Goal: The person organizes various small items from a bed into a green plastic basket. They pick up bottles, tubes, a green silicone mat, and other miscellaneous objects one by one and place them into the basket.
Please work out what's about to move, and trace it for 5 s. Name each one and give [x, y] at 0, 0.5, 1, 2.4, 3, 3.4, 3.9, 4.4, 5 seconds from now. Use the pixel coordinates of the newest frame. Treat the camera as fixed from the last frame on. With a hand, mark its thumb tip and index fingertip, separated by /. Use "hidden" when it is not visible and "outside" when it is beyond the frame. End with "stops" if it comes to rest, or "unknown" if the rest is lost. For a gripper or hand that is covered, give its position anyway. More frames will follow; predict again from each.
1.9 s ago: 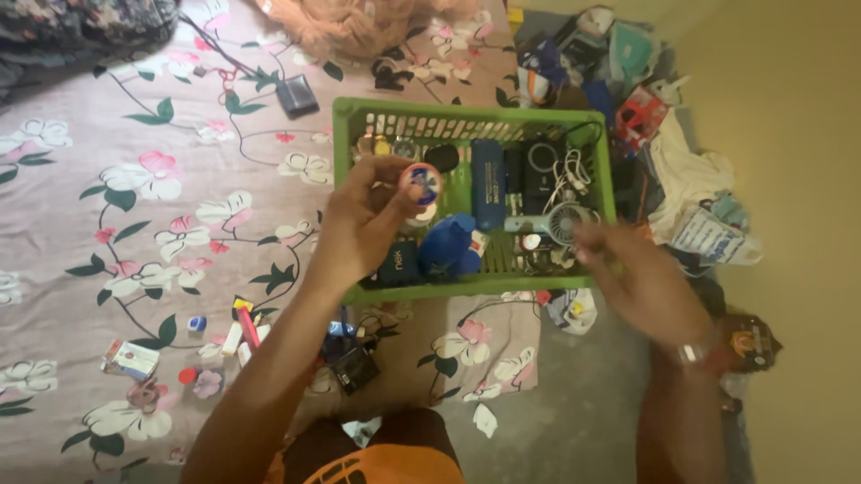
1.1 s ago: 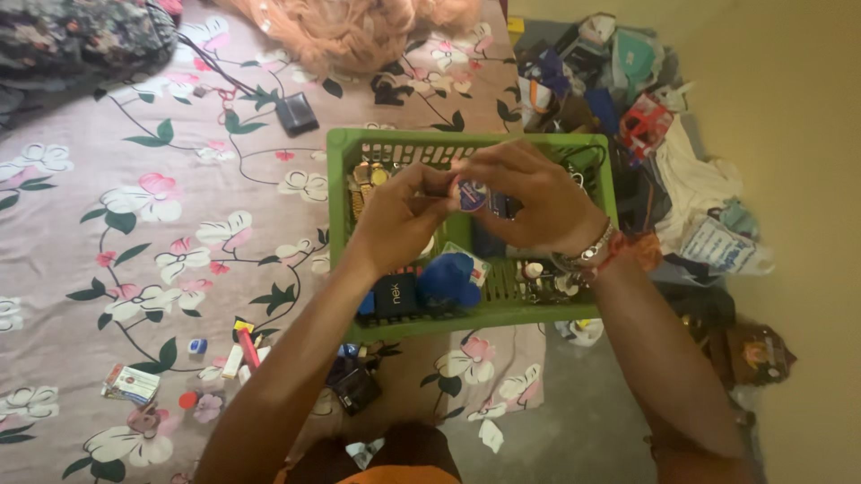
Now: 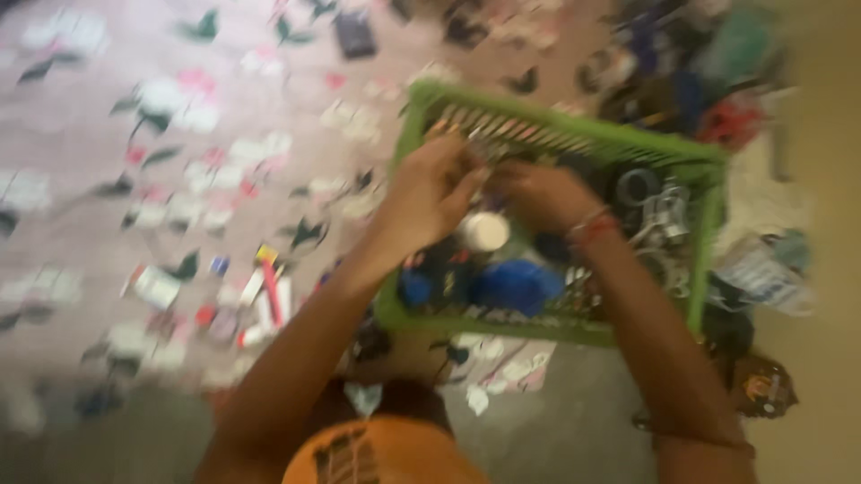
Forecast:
tall white bottle: [284, 297] [284, 297] hidden [314, 306] [241, 330] [243, 342] outside outside outside
left hand: [480, 177]/[475, 170] [386, 199]/[386, 187] [235, 291]/[227, 286] [286, 358]/[284, 355] [250, 344]/[249, 314] [235, 371]/[273, 310] outside outside outside
right hand: [505, 202]/[485, 186] [670, 243]/[660, 222] [332, 399]/[305, 397] [325, 296]/[330, 286] [292, 309]/[282, 273] [193, 360]/[164, 299] outside unknown

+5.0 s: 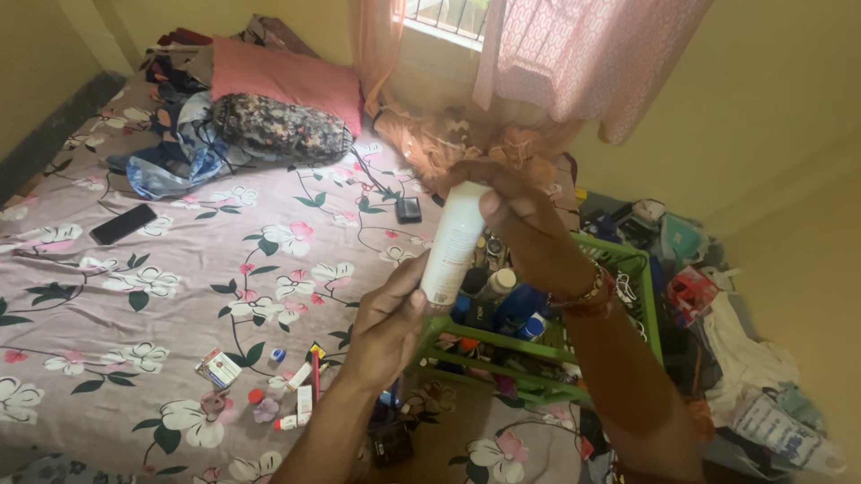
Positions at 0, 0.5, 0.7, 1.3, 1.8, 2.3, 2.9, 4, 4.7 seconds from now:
tall white bottle: [455, 245] [461, 248] [456, 249] [447, 250] [459, 251] [534, 271] [609, 325] [590, 345] [578, 342]
left hand: [422, 292]/[442, 252] [429, 291]/[450, 253] [423, 293]/[446, 254] [418, 288]/[435, 252] [440, 289]/[453, 253] [506, 295]/[515, 264] [574, 335]/[583, 316] [573, 358]/[586, 333] [481, 268]/[478, 263]
right hand: [489, 197]/[454, 184] [494, 204]/[456, 196] [486, 207]/[451, 194] [471, 209]/[439, 198] [472, 226]/[447, 200] [545, 276]/[537, 227] [604, 331]/[615, 301] [584, 353]/[588, 324] [605, 251]/[612, 236]

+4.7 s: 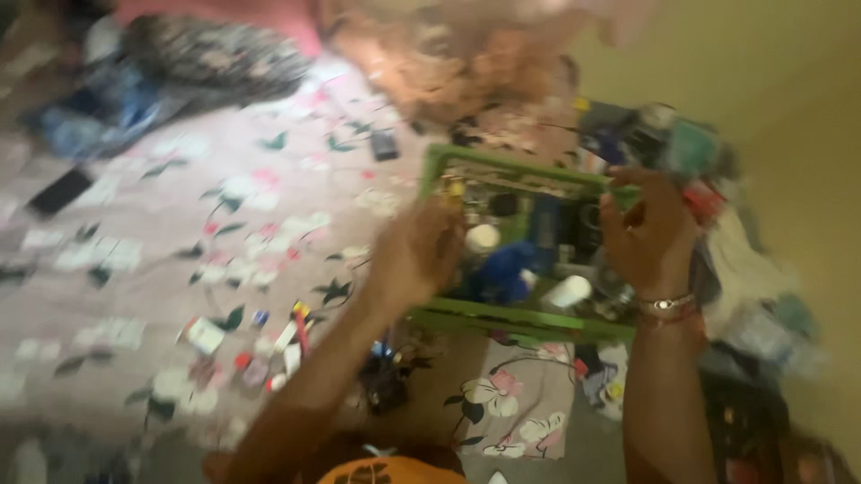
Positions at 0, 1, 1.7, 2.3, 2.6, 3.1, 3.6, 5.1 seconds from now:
tiny jar with blue lid: [260, 319] [260, 319] [308, 338] [317, 343] [313, 335] [275, 317] [382, 291] hidden
small dark jar with red lid: [243, 362] [243, 362] [243, 362] [258, 369] [234, 356] [170, 307] [308, 275] [636, 321]
left hand: [453, 233]/[450, 225] [206, 445]/[207, 452] [274, 404]/[271, 403] [291, 385]/[284, 373] [266, 365]/[258, 363] [203, 313]/[198, 299] [330, 267]/[326, 234] [592, 333]/[615, 267]
right hand: [604, 201]/[614, 183] [261, 311]/[254, 303] [307, 344]/[301, 337] [311, 349]/[309, 342] [312, 346]/[311, 342] [274, 328]/[267, 310] [376, 304]/[390, 277] [588, 336]/[642, 291]

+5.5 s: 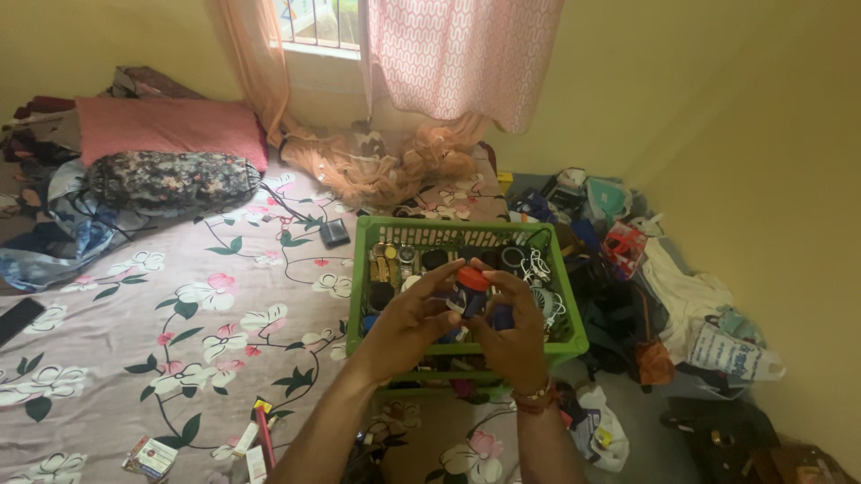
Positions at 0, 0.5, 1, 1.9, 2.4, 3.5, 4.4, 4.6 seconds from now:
small dark jar with red lid: [470, 288] [455, 278] [449, 275] [440, 248] [455, 293] [456, 303] stops
left hand: [456, 319]/[461, 265] [449, 312]/[442, 258] [440, 306]/[440, 256] [424, 270]/[418, 231] [383, 251]/[381, 238] [386, 254]/[382, 244] [391, 264]/[386, 250] [386, 262]/[381, 250]
right hand: [465, 317]/[485, 276] [447, 323]/[470, 258] [445, 312]/[462, 254] [437, 259]/[439, 236] [457, 297]/[460, 295] [456, 284]/[452, 273] [440, 303]/[433, 291] [443, 300]/[438, 289]

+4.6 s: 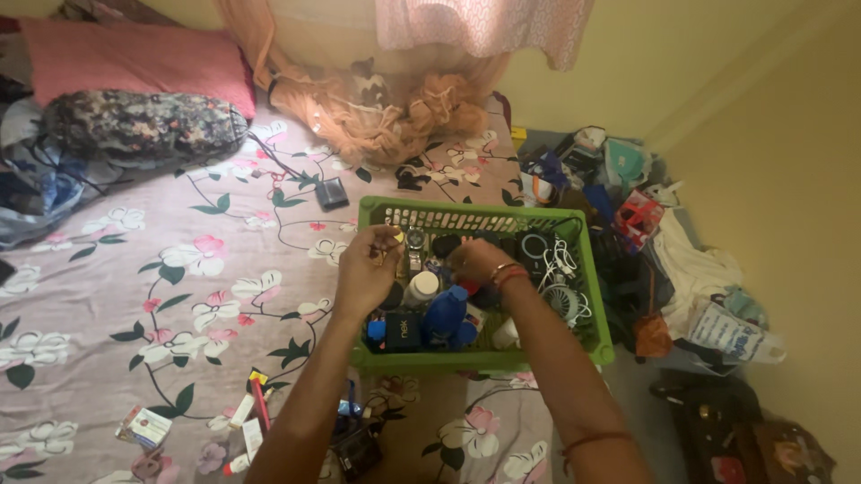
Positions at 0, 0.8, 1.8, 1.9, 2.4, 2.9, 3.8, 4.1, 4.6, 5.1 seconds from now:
tall white bottle: [506, 333] [506, 333] [506, 333] [506, 333] [506, 333] [506, 333] [506, 333] [506, 333] [506, 333] [501, 315]
white carton with orange markings: [253, 437] [253, 437] [253, 437] [253, 437] [270, 442] [249, 414] [272, 303] [432, 304] [525, 308] [483, 305]
left hand: [400, 247]/[394, 233] [103, 407]/[95, 391] outside outside outside/[278, 473] [271, 439]/[257, 418] [293, 314]/[276, 276] [421, 323]/[415, 277] [512, 325]/[506, 280] [476, 323]/[466, 282]
right hand: [456, 279]/[450, 265] [273, 281]/[256, 242] [286, 419]/[260, 422] [300, 433]/[274, 435] [309, 437]/[292, 428] [281, 425]/[280, 396] [287, 317]/[287, 278] [433, 315]/[438, 277] [546, 339]/[558, 298] [507, 328]/[504, 300]

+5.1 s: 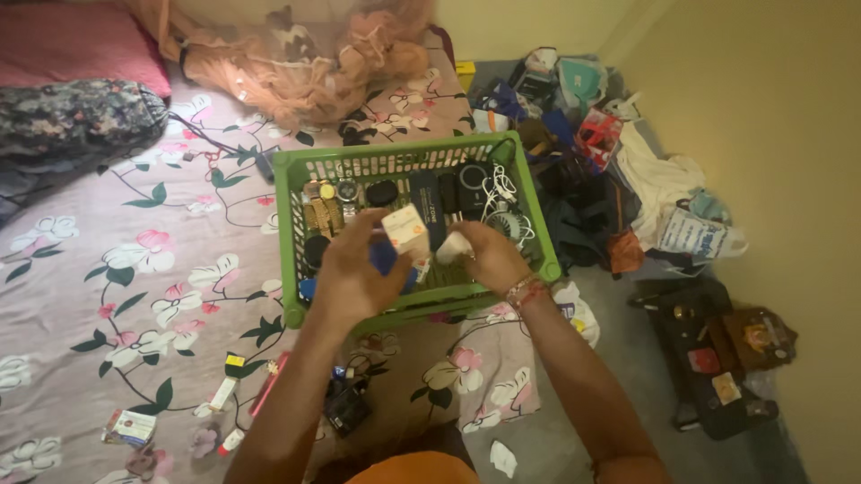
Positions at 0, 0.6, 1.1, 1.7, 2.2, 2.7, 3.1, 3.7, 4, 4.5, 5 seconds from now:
tall white bottle: [452, 247] [470, 251] [447, 242] [447, 242] [447, 242] [447, 242] [447, 242] [447, 242] hidden hidden hidden
white carton with orange markings: [406, 231] [447, 233] [478, 251] [468, 264] [462, 262] [461, 261] [433, 283] [433, 283] hidden hidden hidden
slim cream box: [223, 393] [223, 393] [223, 393] [223, 393] [223, 393] [223, 393] [223, 393] [223, 393] [223, 393] [248, 411] [187, 396]
left hand: [409, 254]/[390, 212] [447, 252]/[434, 211] [469, 269]/[462, 241] [454, 277]/[453, 263] [447, 281]/[447, 262] [444, 277]/[447, 264] [303, 311]/[317, 311] outside outside [206, 462]/[198, 462] [186, 408]/[171, 404]
right hand: [459, 259]/[451, 231] [460, 255]/[450, 215] [479, 267]/[472, 232] [472, 278]/[464, 250] [474, 280]/[464, 245] [473, 271]/[483, 258] [399, 256]/[418, 260] [156, 406]/[150, 387] [242, 398]/[222, 390] [262, 408]/[243, 409] [214, 402]/[204, 383]

